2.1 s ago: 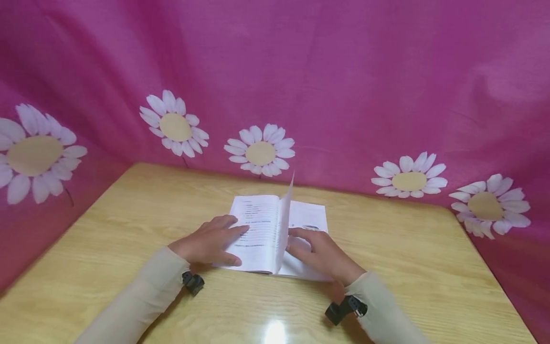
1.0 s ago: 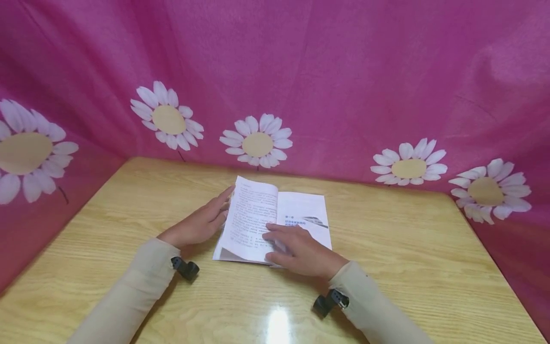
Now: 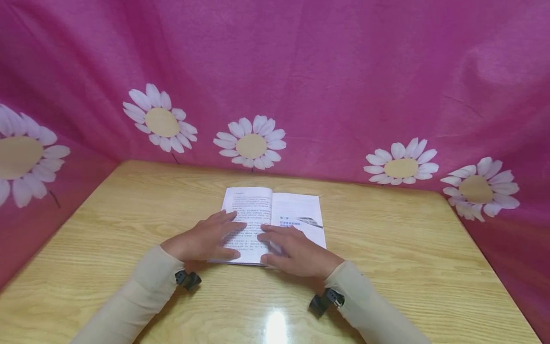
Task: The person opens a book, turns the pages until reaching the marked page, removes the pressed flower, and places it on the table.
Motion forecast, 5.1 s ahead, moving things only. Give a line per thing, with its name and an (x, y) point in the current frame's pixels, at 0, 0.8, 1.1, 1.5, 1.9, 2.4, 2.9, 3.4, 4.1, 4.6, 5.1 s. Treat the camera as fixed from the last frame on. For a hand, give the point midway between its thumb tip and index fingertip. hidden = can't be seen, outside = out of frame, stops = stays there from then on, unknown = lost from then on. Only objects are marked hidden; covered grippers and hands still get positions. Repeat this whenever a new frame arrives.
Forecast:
right hand: (264, 244) (298, 223) (301, 226) unknown

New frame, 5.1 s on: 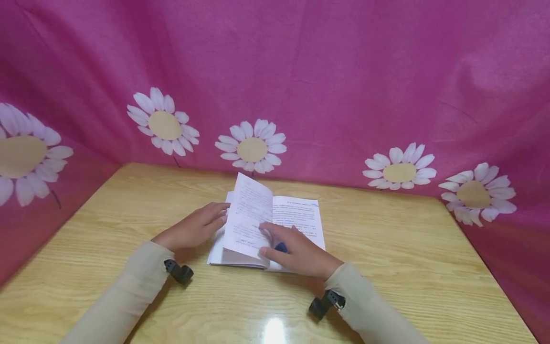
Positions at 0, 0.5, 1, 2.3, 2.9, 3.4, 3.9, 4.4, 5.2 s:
left hand: (237, 210) (235, 205) (247, 238) unknown
right hand: (264, 234) (256, 244) (261, 240) (303, 230) (301, 217) (304, 199) (290, 213) (273, 234) (262, 247)

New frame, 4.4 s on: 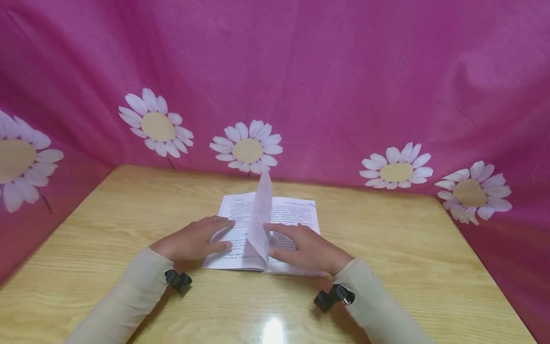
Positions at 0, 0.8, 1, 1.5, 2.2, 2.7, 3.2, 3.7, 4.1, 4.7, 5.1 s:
left hand: (239, 232) (233, 214) (228, 208) (235, 216) (240, 238) (241, 239) unknown
right hand: (269, 236) (258, 249) (256, 251) (253, 255) (287, 230) unknown

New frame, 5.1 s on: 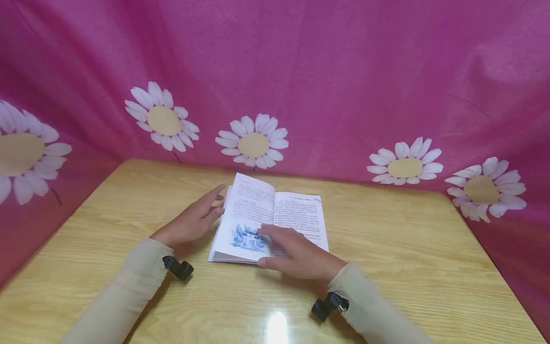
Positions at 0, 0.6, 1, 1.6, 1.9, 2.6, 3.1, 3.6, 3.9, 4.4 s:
left hand: (231, 196) (248, 223) (248, 230) (246, 233) (247, 233) (247, 232) (247, 233) (246, 233) (246, 233) (240, 213)
right hand: (262, 242) (262, 244) (278, 231) (306, 231) (307, 230) (300, 213) (302, 201) (296, 204) (277, 223) (265, 236)

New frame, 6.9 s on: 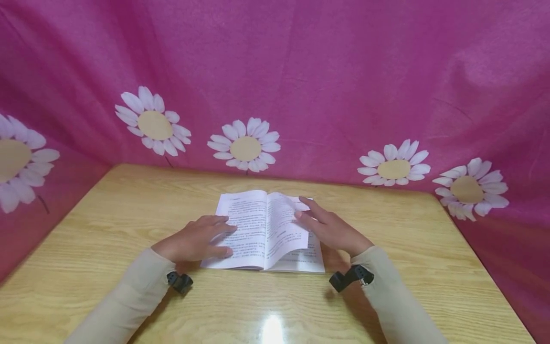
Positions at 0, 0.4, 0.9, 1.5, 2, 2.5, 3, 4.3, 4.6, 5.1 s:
left hand: (239, 238) (239, 237) (239, 235) (230, 215) (225, 203) (235, 238) stops
right hand: (298, 206) (301, 207) (283, 227) (262, 241) (256, 251) (256, 253) (293, 229) (297, 204) (301, 198) (288, 213)

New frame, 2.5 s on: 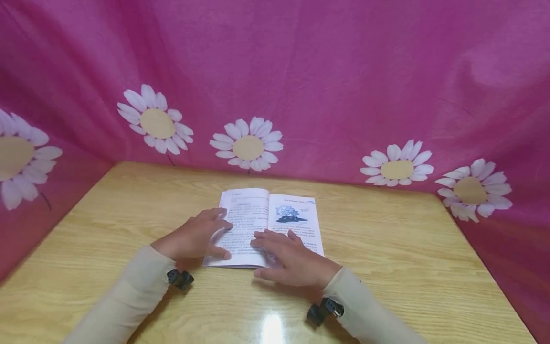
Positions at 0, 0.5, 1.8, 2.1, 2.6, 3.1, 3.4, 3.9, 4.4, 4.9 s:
left hand: (238, 238) (237, 242) (238, 242) (238, 242) (238, 242) (237, 231) (232, 219) (238, 222) (240, 241) unknown
right hand: (258, 253) (295, 229) (299, 204) (304, 198) (291, 213) (267, 238) (259, 250) (257, 256) (285, 231) (296, 228)

